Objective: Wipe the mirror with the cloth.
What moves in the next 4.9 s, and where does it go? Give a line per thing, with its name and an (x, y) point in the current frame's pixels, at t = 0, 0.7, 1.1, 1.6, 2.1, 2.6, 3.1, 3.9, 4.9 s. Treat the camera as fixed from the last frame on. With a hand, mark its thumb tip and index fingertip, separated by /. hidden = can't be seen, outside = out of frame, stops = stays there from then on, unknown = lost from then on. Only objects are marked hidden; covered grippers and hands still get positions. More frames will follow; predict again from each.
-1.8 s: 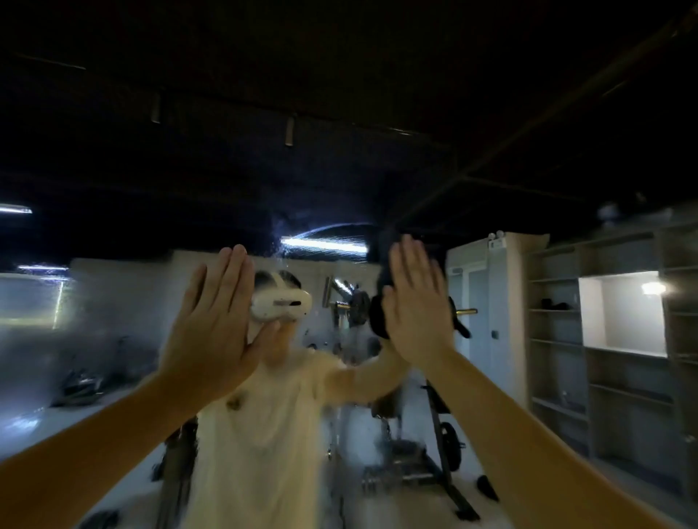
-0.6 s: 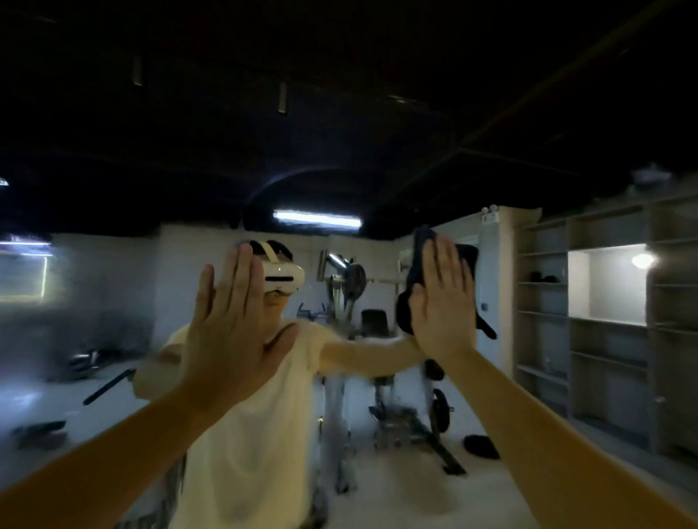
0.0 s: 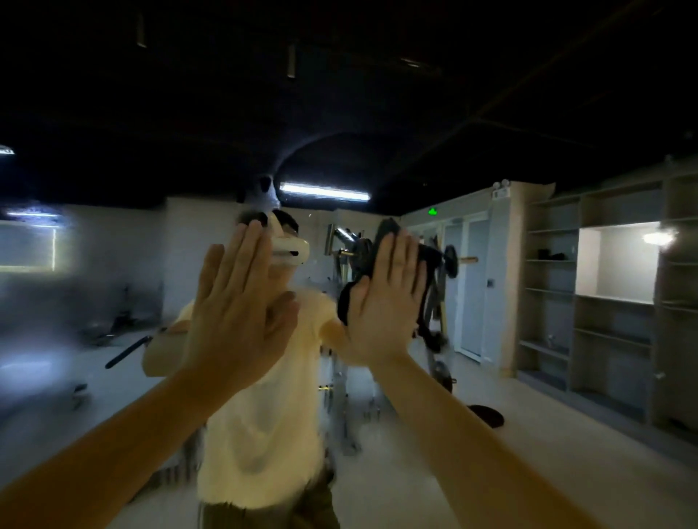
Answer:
dark cleaning cloth: (390, 275) (452, 310) (441, 355) (313, 376) (492, 399) (337, 406) (410, 427) (328, 473) (408, 515)
left hand: (291, 295)/(262, 234) (299, 352)/(258, 295) (298, 354)/(259, 294) (255, 407)/(239, 353) (313, 406)/(264, 353) (260, 445)/(236, 384) (287, 480)/(256, 415) outside/(224, 462) outside/(239, 481)
right hand: (369, 275)/(394, 237) (433, 310)/(448, 271) (426, 350)/(456, 326) (295, 398)/(291, 350) (484, 397)/(511, 375) (303, 427)/(319, 377) (386, 440)/(396, 393) (294, 505)/(309, 451) outside/(391, 501)

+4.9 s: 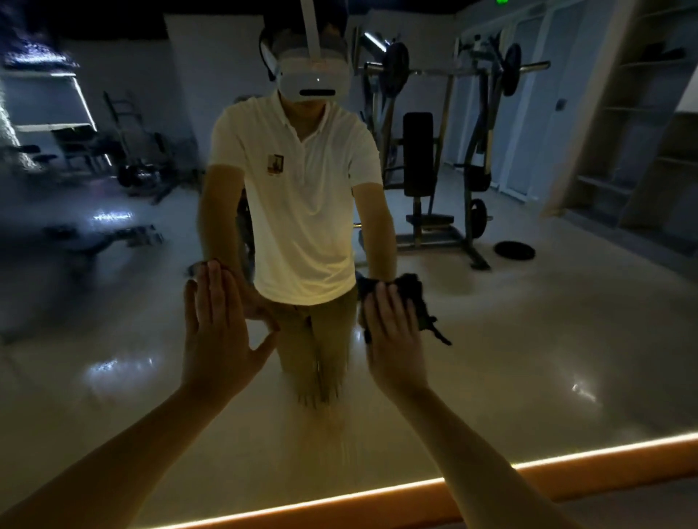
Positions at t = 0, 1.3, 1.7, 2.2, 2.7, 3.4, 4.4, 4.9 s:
dark cleaning cloth: (393, 302) (290, 342) (290, 262) (191, 152) outside outside outside outside
left hand: (281, 328)/(222, 268) (201, 338)/(181, 278) (176, 300)/(147, 232) (108, 152)/(34, 62) (47, 22)/outside outside outside outside
right hand: (373, 329)/(374, 290) (267, 342)/(310, 319) (273, 265)/(311, 226) (176, 194)/(157, 120) (157, 60)/outside outside outside outside

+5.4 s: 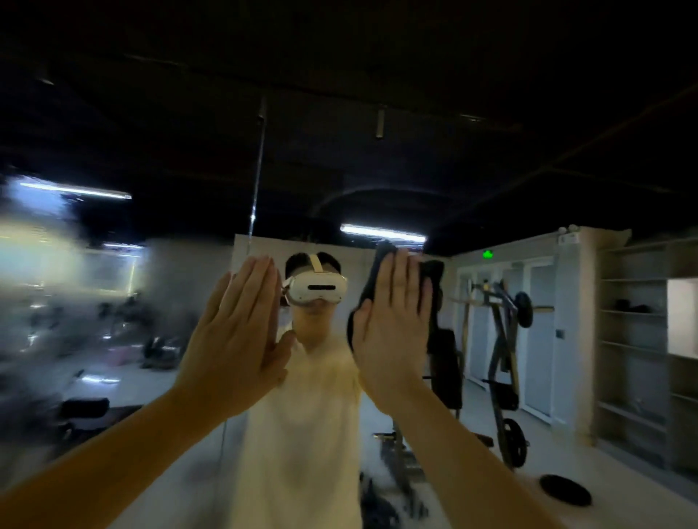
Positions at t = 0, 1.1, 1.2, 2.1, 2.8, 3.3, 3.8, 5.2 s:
dark cleaning cloth: (397, 294) (407, 360) (367, 353) (439, 456) (462, 490) (394, 526) outside outside
left hand: (290, 328)/(268, 268) (274, 386)/(212, 314) (264, 399)/(201, 330) (291, 472)/(252, 389) outside/(276, 468) outside/(264, 485) outside/(264, 521) outside
right hand: (372, 297)/(396, 257) (389, 358)/(422, 323) (337, 366)/(365, 321) (424, 451)/(454, 418) (446, 518)/(453, 450) outside/(396, 487) outside outside

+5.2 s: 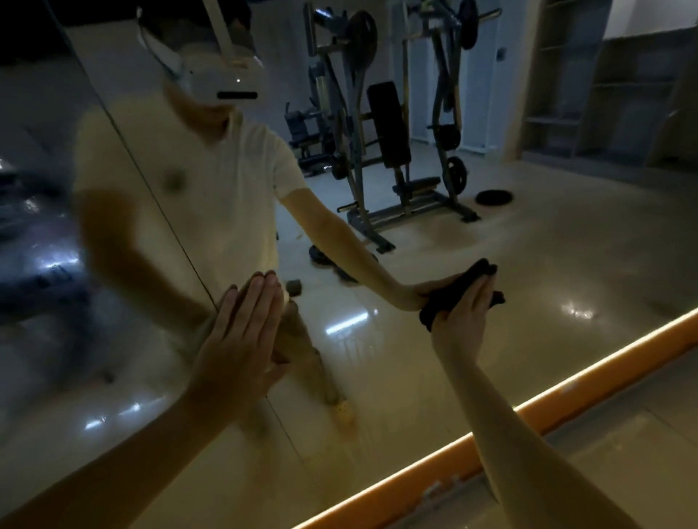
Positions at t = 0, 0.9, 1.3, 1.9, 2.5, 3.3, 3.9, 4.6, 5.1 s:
dark cleaning cloth: (460, 294) (265, 304) (229, 249) (125, 29) outside outside outside outside outside
left hand: (286, 357)/(274, 283) (161, 338)/(107, 261) (103, 271)/(12, 182) (102, 278)/(20, 186) outside outside outside outside outside
right hand: (446, 313)/(487, 277) (249, 332)/(261, 277) (215, 281)/(222, 217) (97, 72)/outside outside outside outside outside outside

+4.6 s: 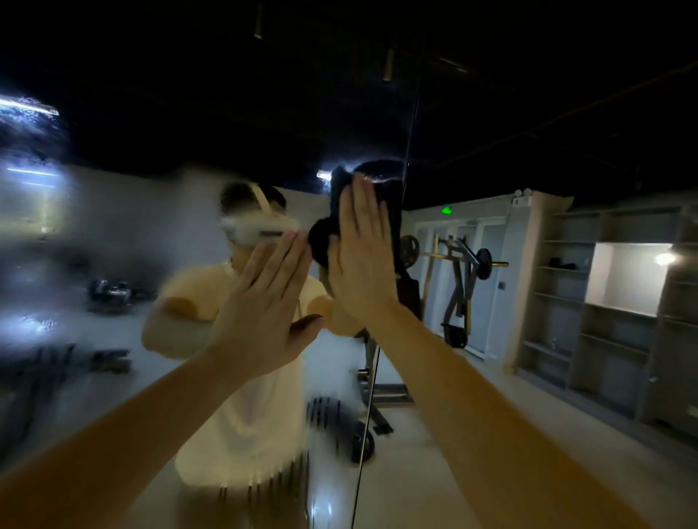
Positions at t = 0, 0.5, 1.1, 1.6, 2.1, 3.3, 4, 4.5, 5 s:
dark cleaning cloth: (359, 220) (385, 222) (361, 372) (340, 513) (326, 417) (242, 208) (252, 177) (293, 233) (320, 265)
left hand: (324, 308)/(303, 242) (295, 353)/(273, 287) (296, 429)/(286, 364) (272, 513)/(270, 442) (265, 472)/(259, 403) (197, 265)/(166, 203) (149, 250)/(106, 173) (179, 286)/(126, 221) (177, 302)/(123, 229)
right hand: (336, 232)/(352, 188) (374, 232)/(388, 192) (342, 389)/(352, 344) outside/(327, 495) (309, 442)/(306, 398) (205, 234)/(221, 170) (207, 195)/(242, 138) (261, 260)/(269, 200) (293, 278)/(329, 233)

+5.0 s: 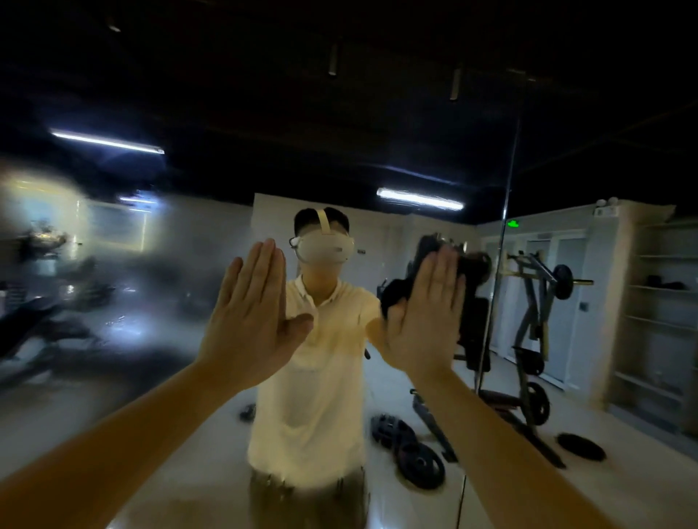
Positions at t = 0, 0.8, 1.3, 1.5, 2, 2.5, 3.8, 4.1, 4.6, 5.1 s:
dark cleaning cloth: (428, 285) (448, 341) (350, 360) (279, 372) (418, 420) (350, 442) (276, 517) outside outside outside
left hand: (309, 314)/(272, 254) (308, 369)/(264, 315) (268, 396)/(239, 331) (235, 421)/(214, 353) (291, 435)/(245, 383) (260, 455)/(234, 390) outside/(201, 471) outside/(226, 492) outside/(216, 488) outside/(224, 479)
right hand: (403, 296)/(435, 256) (424, 352)/(441, 309) (325, 378)/(343, 333) (248, 404)/(256, 353) (405, 440)/(408, 393) (331, 466)/(341, 418) outside/(251, 496) outside/(316, 522) outside outside

